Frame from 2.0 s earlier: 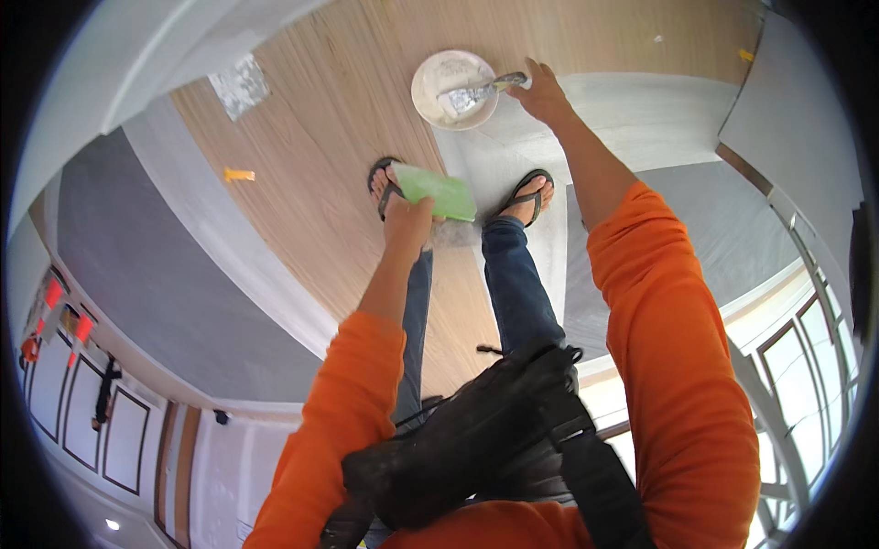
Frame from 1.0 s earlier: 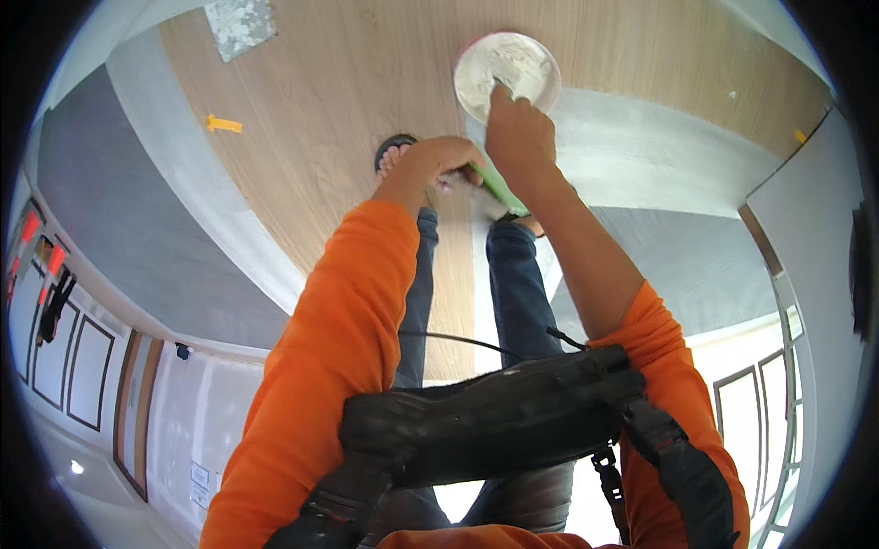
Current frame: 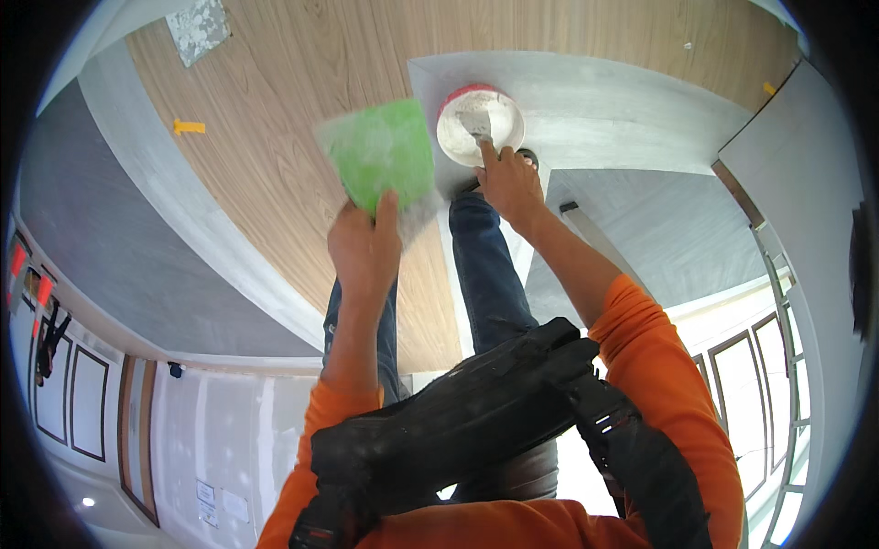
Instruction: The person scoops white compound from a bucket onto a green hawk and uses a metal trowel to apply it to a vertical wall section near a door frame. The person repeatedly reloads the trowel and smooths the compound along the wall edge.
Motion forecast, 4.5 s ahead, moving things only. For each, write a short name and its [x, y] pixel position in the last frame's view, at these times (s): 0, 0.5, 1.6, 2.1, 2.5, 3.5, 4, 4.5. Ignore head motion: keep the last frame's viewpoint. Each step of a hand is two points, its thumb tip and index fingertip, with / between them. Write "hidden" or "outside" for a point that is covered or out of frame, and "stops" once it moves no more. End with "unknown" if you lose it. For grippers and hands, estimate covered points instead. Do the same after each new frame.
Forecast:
green plastic hawk: [380, 154] [382, 158] [389, 144] [391, 141] [383, 140] [383, 142] [379, 140] [380, 135]
putty knife with dark handle: [482, 136] [492, 142] [499, 143] [509, 172] [478, 187] [467, 165] [499, 179] [488, 179]
small red bucket of white compound: [481, 125] [472, 149] stops
left hand: [389, 193]/[385, 199] [394, 194]/[391, 203] [400, 178]/[394, 187] [399, 176]/[395, 182] [393, 173]/[389, 181] stops
right hand: [484, 172]/[487, 142] [503, 174]/[500, 152] [520, 177]/[507, 148] [515, 205]/[517, 181] [477, 208]/[485, 192] [475, 199]/[468, 173] [504, 210]/[502, 181] [498, 210]/[492, 182]

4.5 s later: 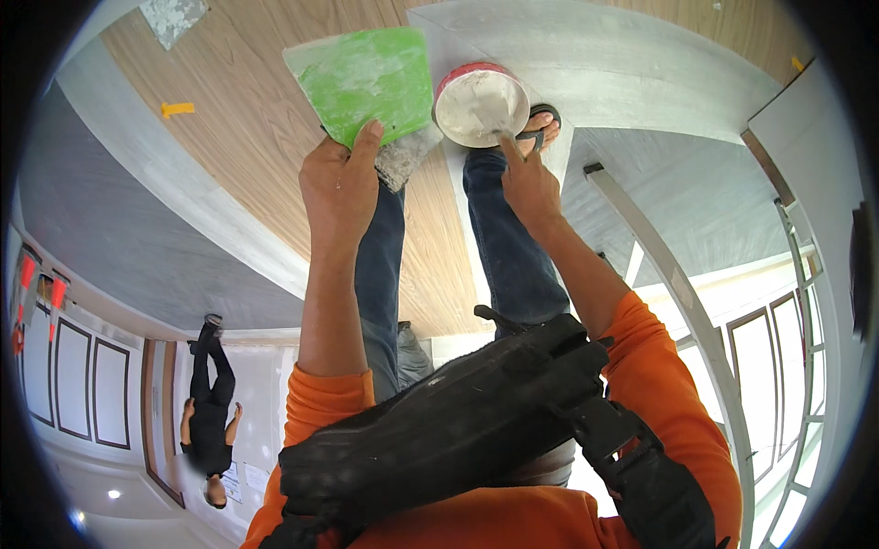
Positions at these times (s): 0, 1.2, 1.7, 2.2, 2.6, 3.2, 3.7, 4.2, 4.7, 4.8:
green plastic hawk: [364, 85] [467, 198] [460, 199] [458, 185] [453, 180] [453, 195] [289, 315] [297, 282] [285, 303] [281, 303]
square metal trowel blade: [404, 156] [415, 143] [416, 136] [414, 116] [417, 121] [420, 116] [260, 238] [263, 233] [243, 251] [241, 252]
putty knife with dark handle: [501, 135] [536, 181] [536, 189] [513, 173] [511, 179] [515, 164] [486, 256] [495, 115] [483, 124] [483, 124]
left hand: [374, 127]/[373, 139] [414, 198]/[428, 189] [412, 190]/[427, 179] [424, 164]/[433, 148] [427, 168]/[431, 155] [412, 184]/[421, 158] [229, 306]/[248, 230] [258, 272]/[275, 234] [240, 285]/[256, 255] [237, 287]/[252, 255]
right hand: [513, 169]/[506, 138] [539, 199]/[540, 174] [541, 188]/[537, 161] [521, 176]/[520, 151] [520, 187]/[522, 165] [516, 182]/[521, 167] [473, 285]/[491, 268] [488, 144]/[513, 124] [367, 174]/[392, 140] [350, 165]/[388, 135]

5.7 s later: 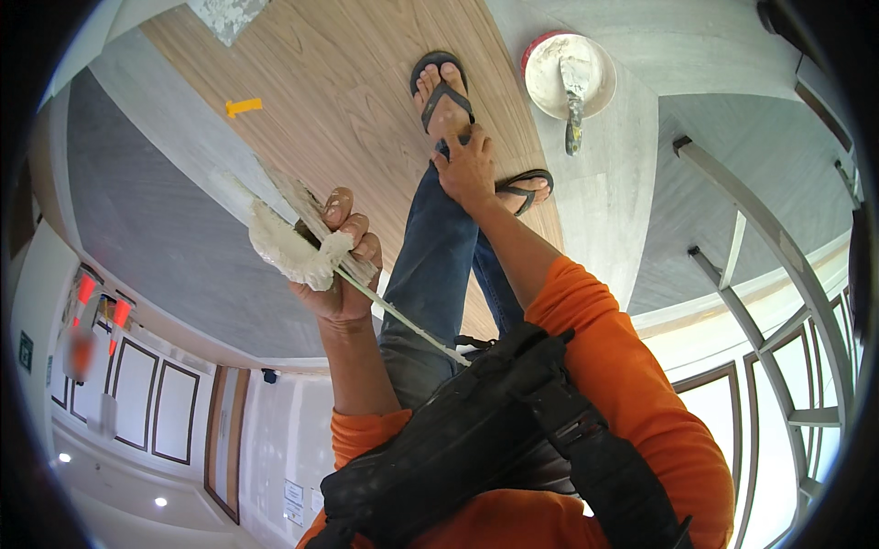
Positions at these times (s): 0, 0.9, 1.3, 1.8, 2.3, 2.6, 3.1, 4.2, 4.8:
green plastic hawk: [343, 274] [529, 548] hidden hidden hidden hidden hidden hidden hidden
left hand: [279, 250]/[310, 198] outside unknown

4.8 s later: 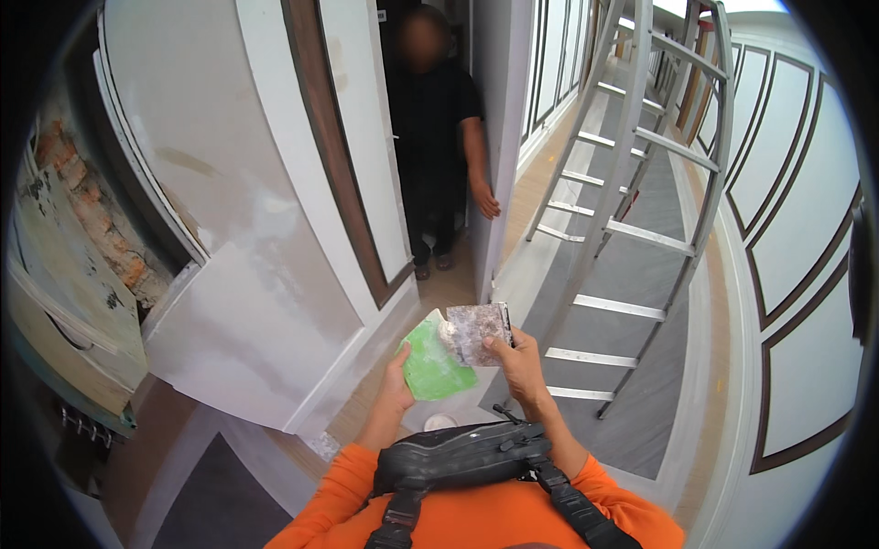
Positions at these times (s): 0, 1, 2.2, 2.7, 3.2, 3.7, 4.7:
green plastic hawk: [434, 362] [400, 333] [393, 328] [390, 323] [392, 322] [393, 320] [407, 287]
square metal trowel blade: [478, 334] [429, 295] [407, 276] [410, 259] [410, 259] [411, 258] [432, 231]
left hand: [408, 342]/[430, 339] [376, 318]/[395, 309] [367, 324]/[374, 309] [366, 322]/[372, 307] [367, 319]/[372, 304] [367, 318]/[373, 303] [382, 284]/[389, 271]
right hand: [488, 341]/[481, 331] [437, 295]/[432, 289] [416, 275]/[405, 275] [420, 257]/[409, 257] [421, 257]/[407, 257] [421, 256]/[409, 257] [439, 227]/[427, 225]

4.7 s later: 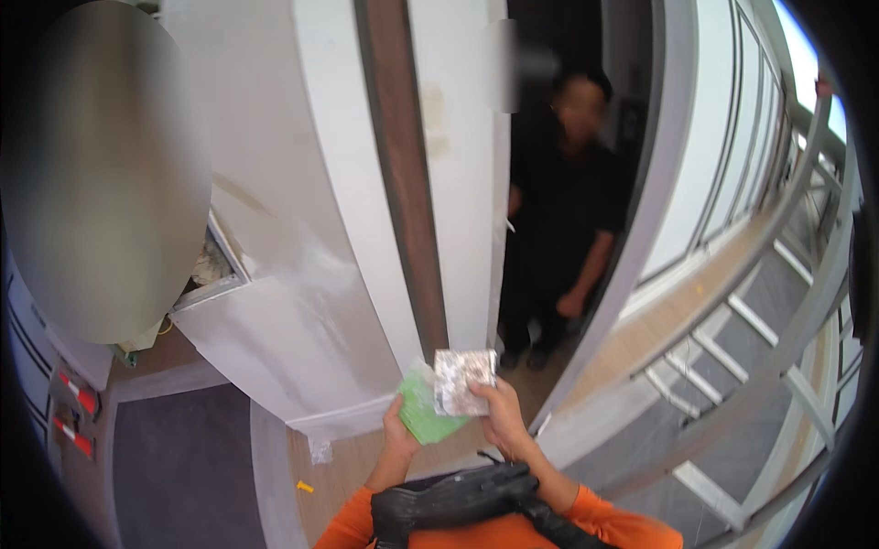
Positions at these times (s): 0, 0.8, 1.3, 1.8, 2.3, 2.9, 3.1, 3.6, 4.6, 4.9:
green plastic hawk: [426, 408] [385, 410] [387, 396] [393, 398] [380, 417] [367, 406] [373, 400] [379, 380] [382, 400] [378, 399]
square metal trowel blade: [464, 382] [444, 384] [389, 388] [406, 416] [458, 376] [537, 289] [550, 289] [579, 299] [538, 260] [532, 279]
left hand: [400, 393]/[421, 380] [357, 409]/[370, 398] [359, 394]/[373, 382] [369, 397]/[381, 387] [355, 414]/[372, 400] [350, 405]/[356, 397] [357, 400]/[362, 393] [365, 377]/[371, 371] [371, 402]/[370, 395] [367, 402]/[368, 394]
right hand: [472, 382]/[465, 370] [453, 387]/[445, 376] [424, 393]/[397, 383] [432, 419]/[415, 411] [465, 383]/[459, 367] [544, 290]/[537, 286] [557, 290]/[550, 287] [588, 294]/[579, 290] [546, 262]/[537, 262] [538, 284]/[534, 287]

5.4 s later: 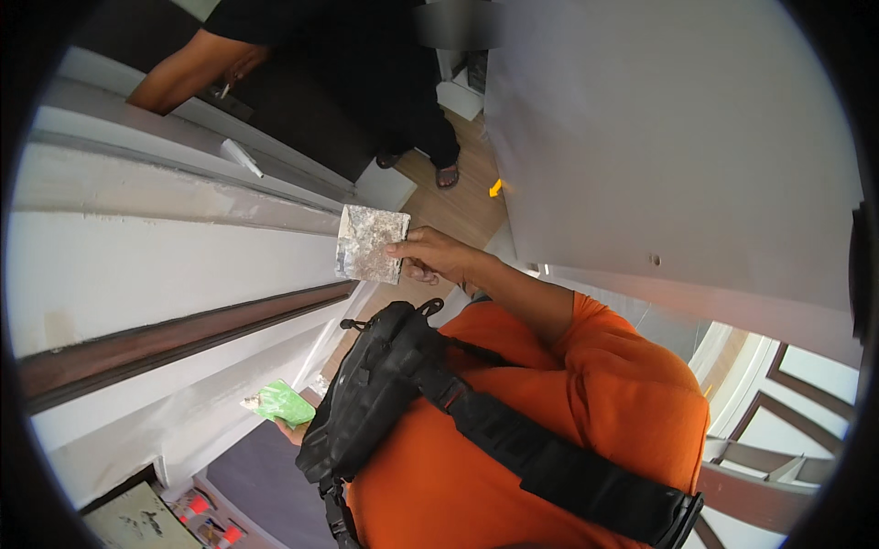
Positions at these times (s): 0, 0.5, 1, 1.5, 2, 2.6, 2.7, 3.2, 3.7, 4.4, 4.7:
green plastic hawk: [279, 402] [289, 391] [291, 393] [292, 395] [299, 404] [295, 398] [291, 404] [293, 404] [301, 394] [276, 411] [291, 402]
square metal trowel blade: [372, 244] [374, 217] [347, 219] [329, 240] [311, 261] [322, 241] [304, 247] [327, 243] [277, 150] [264, 203] [221, 172]
right hand: [388, 249]/[400, 266] [400, 233]/[386, 252] [350, 250]/[322, 220] [348, 240]/[342, 266] [349, 260]/[306, 244] [329, 243]/[302, 212] [318, 250]/[291, 229] [337, 243]/[314, 219] [276, 160]/[268, 145] [277, 216]/[269, 198] [226, 173]/[218, 160]

